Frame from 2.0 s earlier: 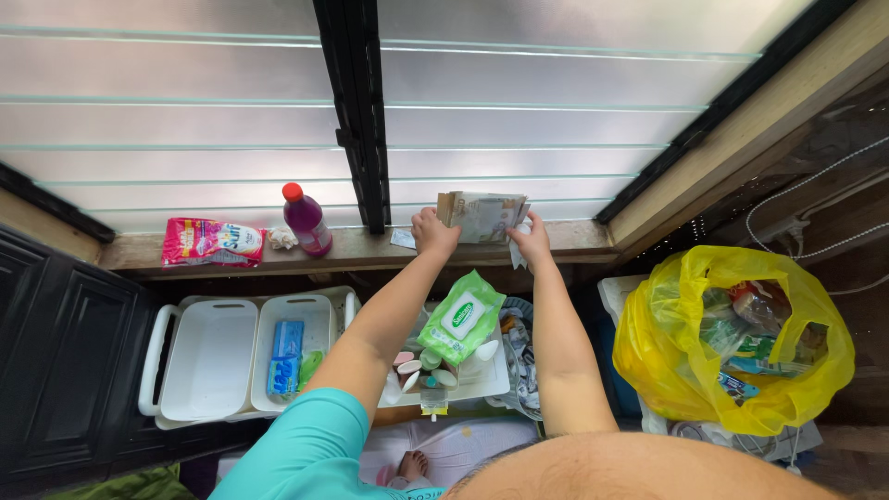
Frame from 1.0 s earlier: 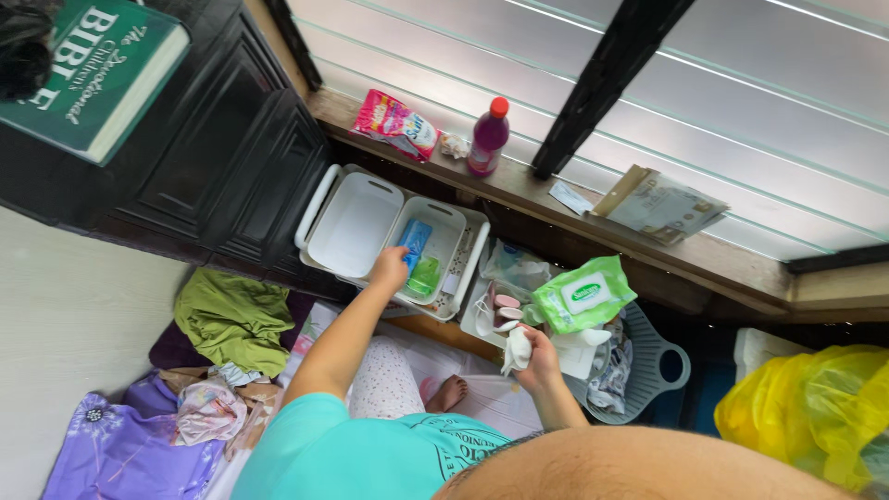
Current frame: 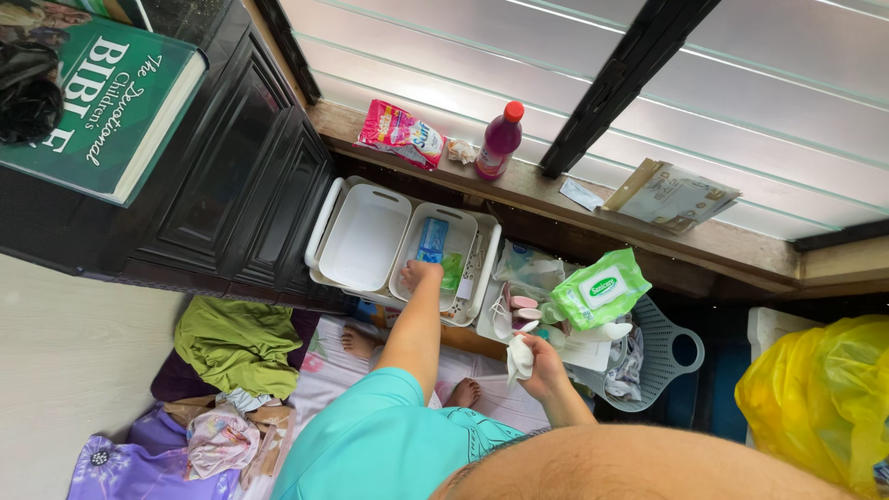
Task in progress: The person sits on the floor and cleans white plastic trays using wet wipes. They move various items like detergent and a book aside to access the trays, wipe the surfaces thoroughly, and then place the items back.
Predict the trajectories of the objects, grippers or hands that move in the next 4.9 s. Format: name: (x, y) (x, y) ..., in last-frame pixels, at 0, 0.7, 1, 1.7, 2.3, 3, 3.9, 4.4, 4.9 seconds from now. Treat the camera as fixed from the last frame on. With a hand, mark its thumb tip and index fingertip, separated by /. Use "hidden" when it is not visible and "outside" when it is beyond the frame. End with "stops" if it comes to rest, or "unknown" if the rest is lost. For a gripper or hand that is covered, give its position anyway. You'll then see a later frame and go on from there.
white wet wipe: (520, 360) (517, 342) (506, 302) (486, 293) (485, 303) (500, 357) (509, 354) (479, 345) (468, 335)
blue detergent bar packet: (432, 242) (438, 242) (406, 207) (406, 119) (396, 133) stops
small green plastic pouch: (450, 272) (450, 272) (450, 272) (450, 272) (450, 272) (423, 257) (451, 258) outside outside
left hand: (434, 269)/(412, 266) (438, 248)/(421, 249) (380, 216)/(381, 212) (383, 95)/(367, 99) (435, 234)/(439, 231) (415, 233)/(411, 230) (416, 240)/(413, 243) outside outside
right hand: (527, 338)/(515, 333) (526, 320)/(517, 315) (513, 279)/(503, 274) (495, 272)/(483, 265) (498, 288)/(488, 280) (511, 340)/(503, 331) (511, 327)/(496, 336) (470, 312)/(459, 319) (446, 298)/(438, 301)

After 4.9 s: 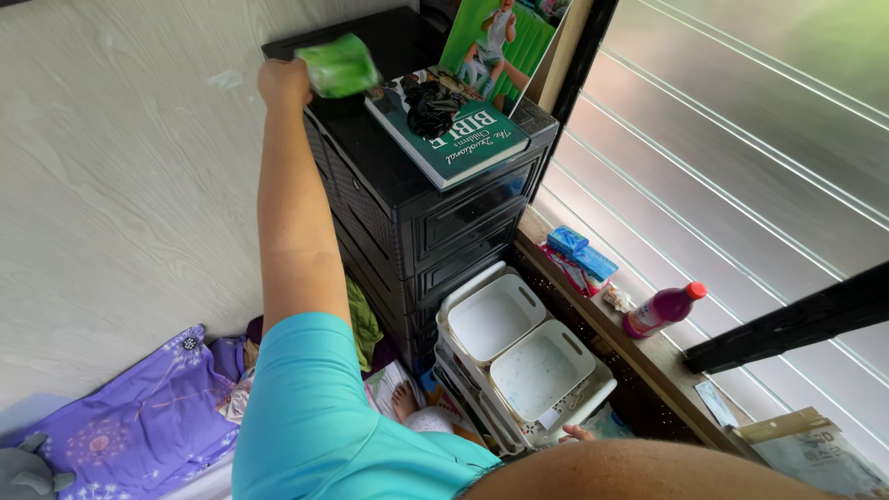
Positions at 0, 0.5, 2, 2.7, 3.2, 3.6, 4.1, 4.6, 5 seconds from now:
white plastic tray: (542, 372) (542, 372) (542, 372) (542, 372) (543, 376) (550, 375) (583, 381) (614, 394) (631, 419)
white wet wipe: (558, 441) (551, 427) outside outside outside (579, 455) (601, 349) hidden hidden
small green plastic pouch: (338, 67) (374, 72) (374, 72) (374, 72) (374, 72) (374, 72) (374, 72) hidden hidden
left hand: (298, 60)/(297, 70) (481, 234)/(486, 226) (591, 385)/(594, 373) (500, 368)/(492, 369) (516, 383)/(511, 386) (513, 399)/(520, 394) (534, 417)/(527, 376) (559, 437)/(574, 403) (569, 439)/(572, 393)
right hand: (562, 395)/(552, 393) (566, 418)/(562, 414) outside outside outside (588, 468)/(591, 468) (596, 355)/(594, 349) (592, 387)/(585, 383) (625, 422)/(622, 415)

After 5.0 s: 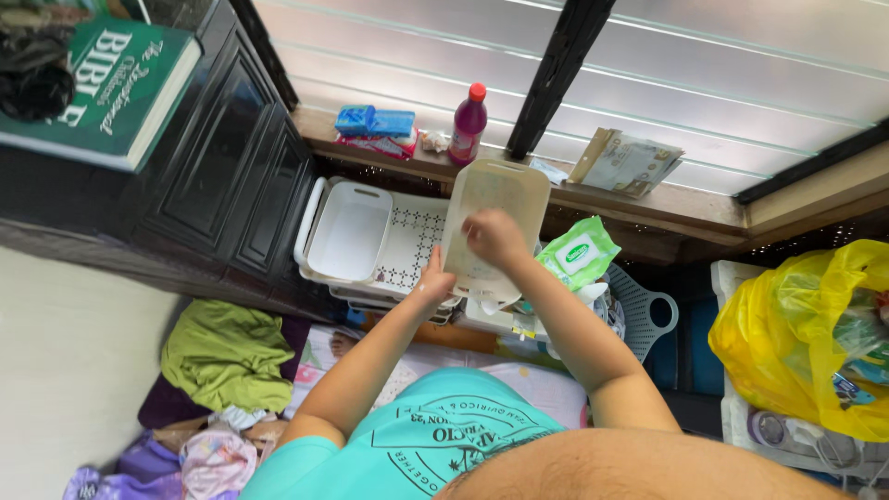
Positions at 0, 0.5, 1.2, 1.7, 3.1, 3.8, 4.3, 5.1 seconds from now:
white wet wipe: hidden hidden (460, 269) (467, 233) (488, 180) (474, 173) (444, 262) (460, 246)
left hand: (452, 281)/(436, 245) (465, 288)/(442, 259) (445, 287)/(432, 254) (449, 286)/(431, 253) (458, 277)/(449, 250) (457, 278)/(448, 245) (467, 277)/(456, 250) (455, 257)/(459, 243)
right hand: (474, 237)/(468, 234) (490, 203)/(485, 199) (467, 266)/(464, 258) (474, 240)/(476, 223) (492, 182)/(488, 180) (477, 179)/(480, 172) (448, 262)/(446, 255) (462, 248)/(461, 239)

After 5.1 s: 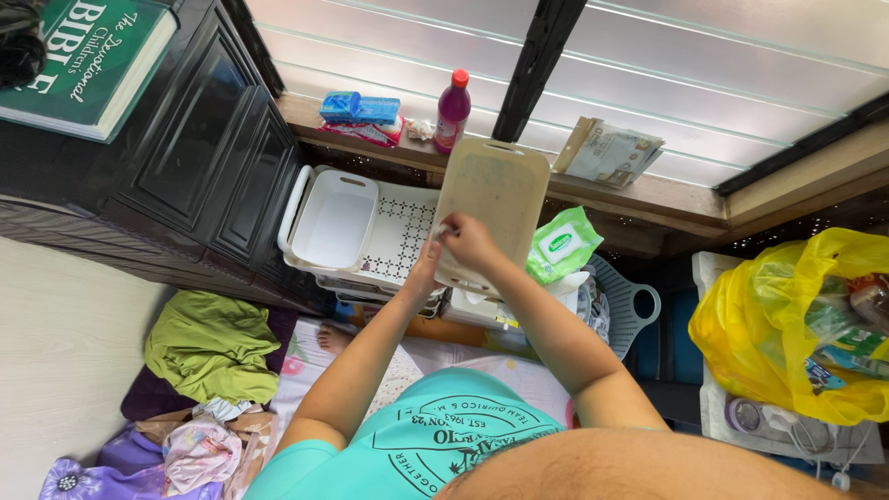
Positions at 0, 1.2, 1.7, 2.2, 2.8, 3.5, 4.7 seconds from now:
white plastic tray: (490, 214) (481, 198) (500, 208) (498, 207) (473, 191) (473, 177) (446, 189)
white wet wipe: (440, 232) hidden hidden hidden hidden (464, 192) hidden
left hand: (434, 242)/(440, 228) (424, 228)/(422, 212) (444, 227)/(438, 209) (446, 224)/(440, 214) (431, 221)/(412, 195) (427, 217)/(409, 192) (402, 213)/(385, 193)
right hand: (443, 234)/(442, 225) (443, 259)/(438, 260) (455, 214)/(445, 213) (475, 187)/(466, 179) (472, 233)/(465, 232) (471, 195)/(462, 198) (496, 127)/(489, 119)

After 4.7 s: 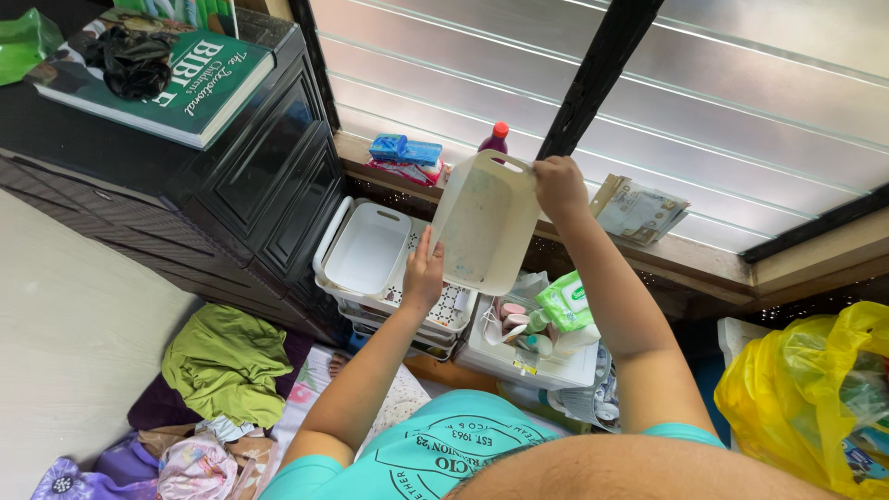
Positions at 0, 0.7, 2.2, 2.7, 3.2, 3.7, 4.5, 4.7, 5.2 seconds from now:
white plastic tray: (485, 222) (494, 226) (487, 230) (497, 239) (489, 234) (497, 219) (510, 223) stops
left hand: (442, 240)/(426, 221) (477, 266)/(449, 241) (455, 253)/(430, 231) (460, 259)/(443, 230) (447, 263)/(431, 241) (451, 256)/(433, 226) (464, 268)/(445, 235) (460, 268)/(441, 236) (463, 262)/(449, 232)
right hand: (537, 171)/(531, 163) (520, 167)/(521, 167) (545, 204)/(540, 201) (520, 223)/(518, 221) (505, 217)/(494, 215) (484, 245)/(477, 241) (494, 277)/(491, 274) (486, 277)/(480, 265) (479, 269)/(478, 260)

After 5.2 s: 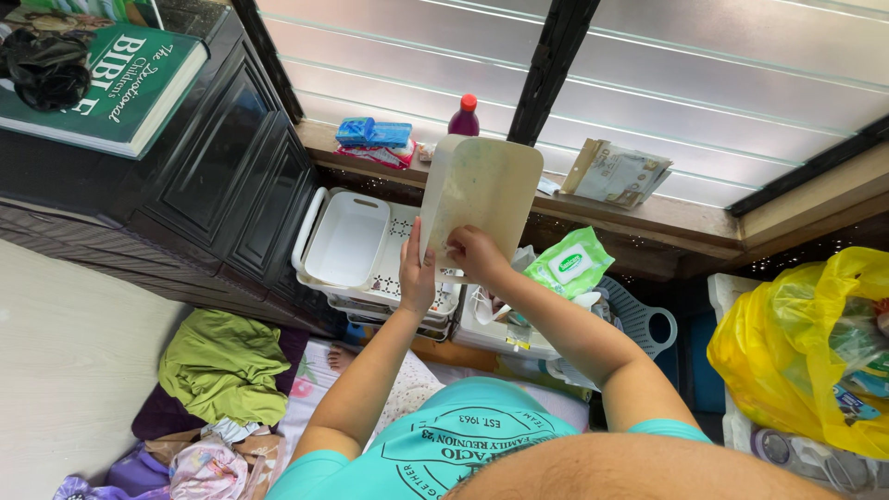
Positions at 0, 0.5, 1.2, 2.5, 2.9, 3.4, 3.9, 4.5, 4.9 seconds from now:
white plastic tray: (479, 204) (499, 220) (484, 223) (467, 202) (488, 212) (490, 213) (496, 215) (484, 214) (484, 230)
white wet wipe: hidden hidden (461, 208) hidden hidden hidden hidden (483, 283) (494, 253)
left hand: (431, 249)/(416, 219) (437, 244)/(433, 218) (426, 244)/(423, 222) (407, 230)/(402, 205) (426, 231)/(422, 208) (434, 232)/(427, 206) (441, 231)/(435, 212) (433, 225)/(430, 217) (439, 239)/(430, 219)
right hand: (453, 254)/(451, 245) (450, 269)/(447, 266) (460, 215)/(457, 204) (445, 262)/(450, 266) (439, 234)/(427, 232) (466, 266)/(463, 267) (478, 284)/(475, 275) (490, 292)/(478, 284) (495, 267)/(487, 256)

